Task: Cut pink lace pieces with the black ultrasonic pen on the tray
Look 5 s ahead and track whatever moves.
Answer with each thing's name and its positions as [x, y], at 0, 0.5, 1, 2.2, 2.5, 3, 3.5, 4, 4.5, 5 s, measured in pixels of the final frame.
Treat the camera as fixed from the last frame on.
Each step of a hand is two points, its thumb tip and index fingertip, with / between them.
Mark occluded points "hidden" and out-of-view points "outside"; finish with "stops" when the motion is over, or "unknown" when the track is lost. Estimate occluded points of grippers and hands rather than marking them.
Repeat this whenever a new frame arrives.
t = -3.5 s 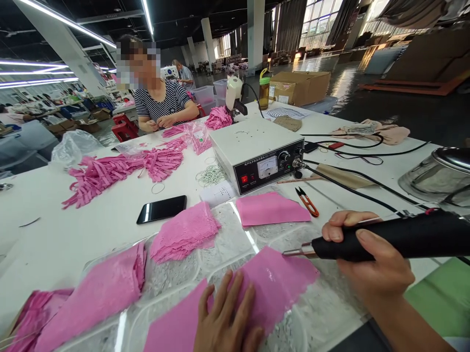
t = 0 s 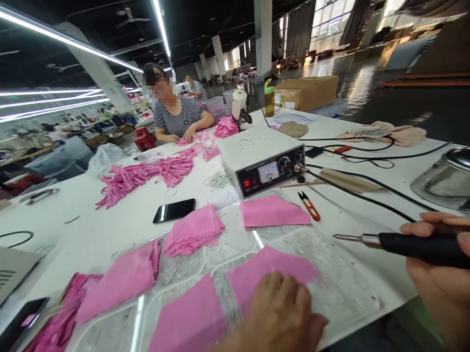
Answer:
lined pink lace panel: [268, 276] [265, 306] [204, 317] [193, 329] [148, 278] [130, 282] [122, 283] stops
lined pink lace panel: [189, 318] [189, 318] [189, 318] [199, 331] [157, 277] [138, 284] hidden hidden hidden hidden
sheer pink lace piece: hidden hidden hidden hidden hidden hidden [189, 232] [186, 234] [187, 334] [183, 321]
left hand: [323, 314]/[302, 297] [277, 263]/[276, 264] [158, 311]/[158, 320] outside [109, 288]/[111, 291] [99, 300]/[110, 294] [176, 242]/[175, 236] [158, 259]/[161, 262] outside [178, 247]/[177, 242]

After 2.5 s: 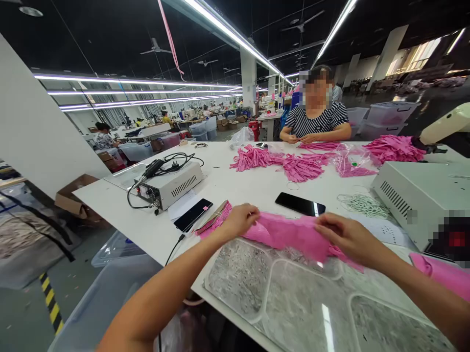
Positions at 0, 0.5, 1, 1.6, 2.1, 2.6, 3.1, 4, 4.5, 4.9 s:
lined pink lace panel: [283, 233] [258, 224] [253, 220] stops
lined pink lace panel: [281, 238] [257, 229] hidden hidden hidden hidden hidden hidden hidden hidden
sheer pink lace piece: hidden hidden [322, 224] [330, 224] [319, 304] [318, 290] stops
sheer pink lace piece: hidden hidden hidden hidden hidden [313, 228] [313, 226] [460, 318] outside outside
left hand: [261, 218]/[258, 221] [248, 220]/[252, 222] [306, 224]/[302, 218] [299, 227]/[300, 231] [274, 289]/[274, 294] [302, 229]/[298, 223] [306, 222]/[302, 218] [377, 306]/[388, 308] [439, 285]/[437, 286] [441, 275]/[430, 266]
right hand: [314, 226]/[321, 236] [308, 225]/[309, 228] [329, 234]/[334, 240] [353, 240]/[340, 241] [355, 307]/[341, 314] [319, 235]/[324, 238] [314, 228]/[318, 228] outside outside outside

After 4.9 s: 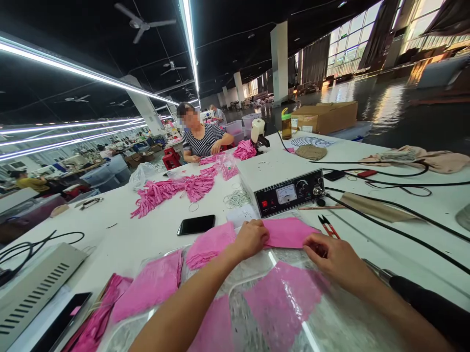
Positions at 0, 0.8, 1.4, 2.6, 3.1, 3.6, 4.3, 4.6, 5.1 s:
plain pink fabric piece: [286, 232] [279, 230] [287, 303] [290, 301] [290, 302] [289, 302] [282, 315] [282, 307] [282, 307]
plain pink fabric piece: [286, 230] [279, 228] [288, 300] [291, 299] [291, 300] [292, 300] [286, 292] [286, 278] [205, 349]
left hand: [270, 239]/[267, 235] [273, 221]/[269, 220] [265, 326]/[276, 341] [272, 319]/[278, 325] [272, 318]/[278, 328] outside/[285, 349] [264, 298]/[269, 302] [252, 312]/[255, 312] [190, 293]/[206, 315]
right hand: [304, 247]/[307, 255] [294, 236]/[290, 233] [318, 297]/[304, 300] [318, 298]/[312, 305] [318, 299]/[313, 307] [320, 306]/[316, 311] [300, 306]/[290, 291] [309, 264]/[300, 264] [194, 334]/[178, 351]

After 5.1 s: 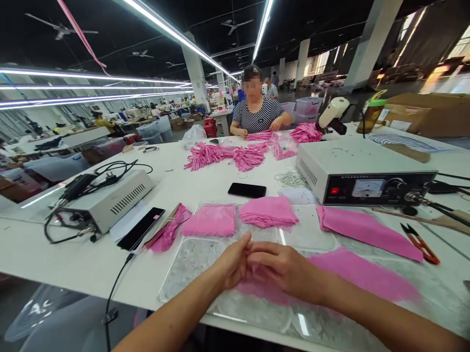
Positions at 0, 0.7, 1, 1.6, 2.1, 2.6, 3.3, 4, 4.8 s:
sheer pink lace piece: hidden hidden hidden hidden [352, 274] [381, 283] [371, 282] [372, 285] [390, 283]
plain pink fabric piece: [356, 275] [356, 275] [356, 275] [356, 275] [352, 268] [381, 279] [371, 278] [371, 279] [388, 277]
plain pink fabric piece: [258, 275] [264, 273] [258, 274] [255, 272] [252, 253] stops
left hand: [257, 231]/[265, 253] [242, 263]/[247, 254] [229, 267]/[235, 257] [226, 259]/[234, 249] [338, 295]/[342, 288] [341, 284]/[350, 287] [331, 286]/[336, 272] [335, 302]/[359, 283] [342, 301]/[367, 284]
right hand: [263, 259]/[249, 265] [304, 286]/[302, 298] [294, 288]/[290, 299] [303, 292]/[299, 304] [398, 263]/[392, 264] [435, 304]/[438, 318] [428, 295]/[443, 316] [418, 296]/[436, 316] [455, 311]/[418, 299]

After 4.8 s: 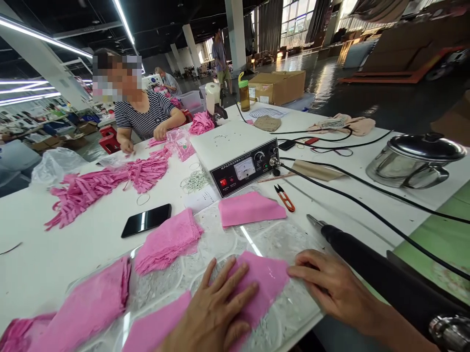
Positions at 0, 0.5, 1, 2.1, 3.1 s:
black ultrasonic pen: [386, 279] [394, 264] [404, 247] [381, 266] [387, 261]
left hand: [247, 319]/[258, 284] [263, 308]/[276, 278] [272, 303]/[283, 277] [271, 304]/[282, 279] [271, 304]/[281, 281]

